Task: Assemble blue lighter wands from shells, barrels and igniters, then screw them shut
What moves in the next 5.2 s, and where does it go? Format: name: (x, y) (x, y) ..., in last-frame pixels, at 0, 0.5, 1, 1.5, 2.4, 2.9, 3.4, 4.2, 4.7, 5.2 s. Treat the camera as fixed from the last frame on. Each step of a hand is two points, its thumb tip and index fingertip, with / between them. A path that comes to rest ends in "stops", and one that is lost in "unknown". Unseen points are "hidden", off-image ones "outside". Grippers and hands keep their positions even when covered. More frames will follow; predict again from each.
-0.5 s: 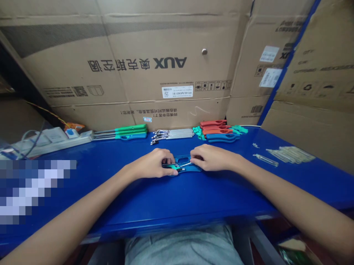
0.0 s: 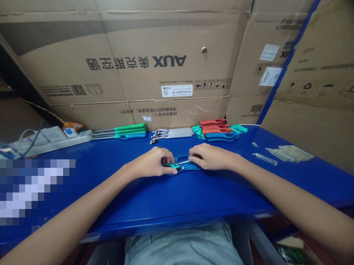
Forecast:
left hand: (178, 173)/(174, 165) (179, 173)/(171, 166) (179, 173)/(171, 166) (180, 174)/(172, 166) (163, 166)/(165, 167) (161, 163)/(162, 163) (160, 168)/(162, 166) stops

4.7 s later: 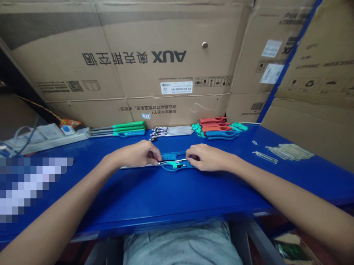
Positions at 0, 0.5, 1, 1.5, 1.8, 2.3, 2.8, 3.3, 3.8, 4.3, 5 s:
blue lighter shell half with green trigger: (181, 166) (181, 166) (181, 166) (182, 166) (182, 166) (183, 168) (184, 167) (185, 166) (187, 168) (190, 170) (190, 169)
thin metal rod tool: (181, 160) (181, 160) (181, 160) (181, 161) (181, 160) (180, 161) (178, 161) (182, 166) (189, 164) (189, 158) (185, 161)
left hand: (158, 164)/(161, 165) (157, 167)/(160, 165) (157, 167)/(159, 164) (160, 165)/(162, 166) (161, 167)/(161, 168) (163, 171)/(162, 169) (166, 171)/(165, 167) (170, 167)/(166, 166) (172, 168)/(169, 167) (173, 170)/(170, 169) (172, 168)/(176, 166)

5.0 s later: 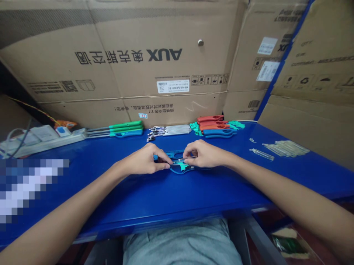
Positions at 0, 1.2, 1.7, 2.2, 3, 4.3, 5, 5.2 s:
blue lighter shell half with green trigger: (188, 168) (186, 166) (184, 165) (184, 164) (183, 164) (183, 161) stops
thin metal rod tool: (183, 160) (183, 162) (189, 162) (190, 169) (187, 166) stops

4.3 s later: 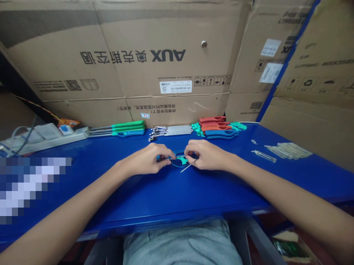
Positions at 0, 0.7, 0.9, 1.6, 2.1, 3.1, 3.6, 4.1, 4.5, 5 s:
thin metal rod tool: (188, 166) (187, 165) (187, 166) (187, 168) (189, 169) (188, 158) (196, 144) (241, 142) (226, 140) (196, 139)
clear plastic gas tank: (265, 156) (265, 156) (265, 156) (265, 156) (265, 156) (265, 156) (265, 156) (265, 156) (239, 152) (194, 152)
left hand: (170, 162)/(176, 161) (171, 162)/(178, 162) (172, 162)/(178, 162) (171, 163)/(178, 164) (170, 162)/(176, 160) (168, 163)/(170, 164) (167, 164)/(169, 164) (166, 164)/(170, 164) (166, 165)/(169, 166) (170, 164)/(173, 159)
right hand: (189, 157)/(188, 160) (189, 156)/(186, 157) (189, 156)/(186, 159) (189, 158)/(188, 163) (191, 160)/(185, 161) (197, 152)/(189, 152) (202, 144)/(201, 144) (254, 147)/(253, 143) (230, 148)/(231, 153) (186, 151)/(185, 152)

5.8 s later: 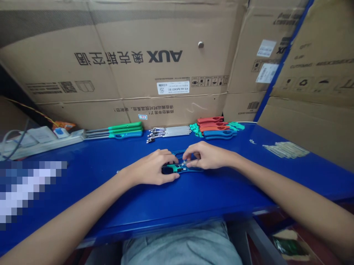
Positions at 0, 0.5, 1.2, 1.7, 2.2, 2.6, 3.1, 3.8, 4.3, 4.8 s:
thin metal rod tool: hidden hidden hidden (189, 167) (190, 157) (191, 162) (190, 164) (188, 167) stops
clear plastic gas tank: (188, 163) (188, 162) (189, 164) (189, 163) (194, 157) (193, 160) (192, 162) (189, 162) stops
left hand: (178, 176)/(178, 167) (180, 165)/(180, 165) (179, 172)/(181, 169) (182, 176)/(182, 168) (182, 180)/(186, 168) (183, 180)/(184, 168) (176, 166)/(182, 166) (177, 164)/(181, 161) stops
right hand: (187, 167)/(183, 163) (185, 166)/(181, 162) (188, 166)/(184, 166) (189, 165)/(186, 169) (194, 158)/(190, 159) (193, 161)/(189, 162) (191, 163)/(187, 164) (188, 163)/(183, 165) stops

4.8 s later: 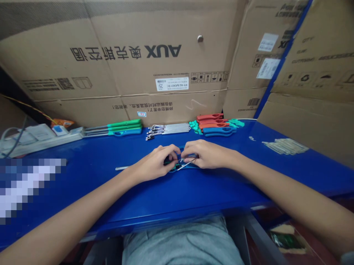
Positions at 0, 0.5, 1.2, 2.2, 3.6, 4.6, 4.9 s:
thin metal rod tool: (187, 164) (185, 167) (184, 169) (183, 169) (183, 171) (188, 168) (188, 169)

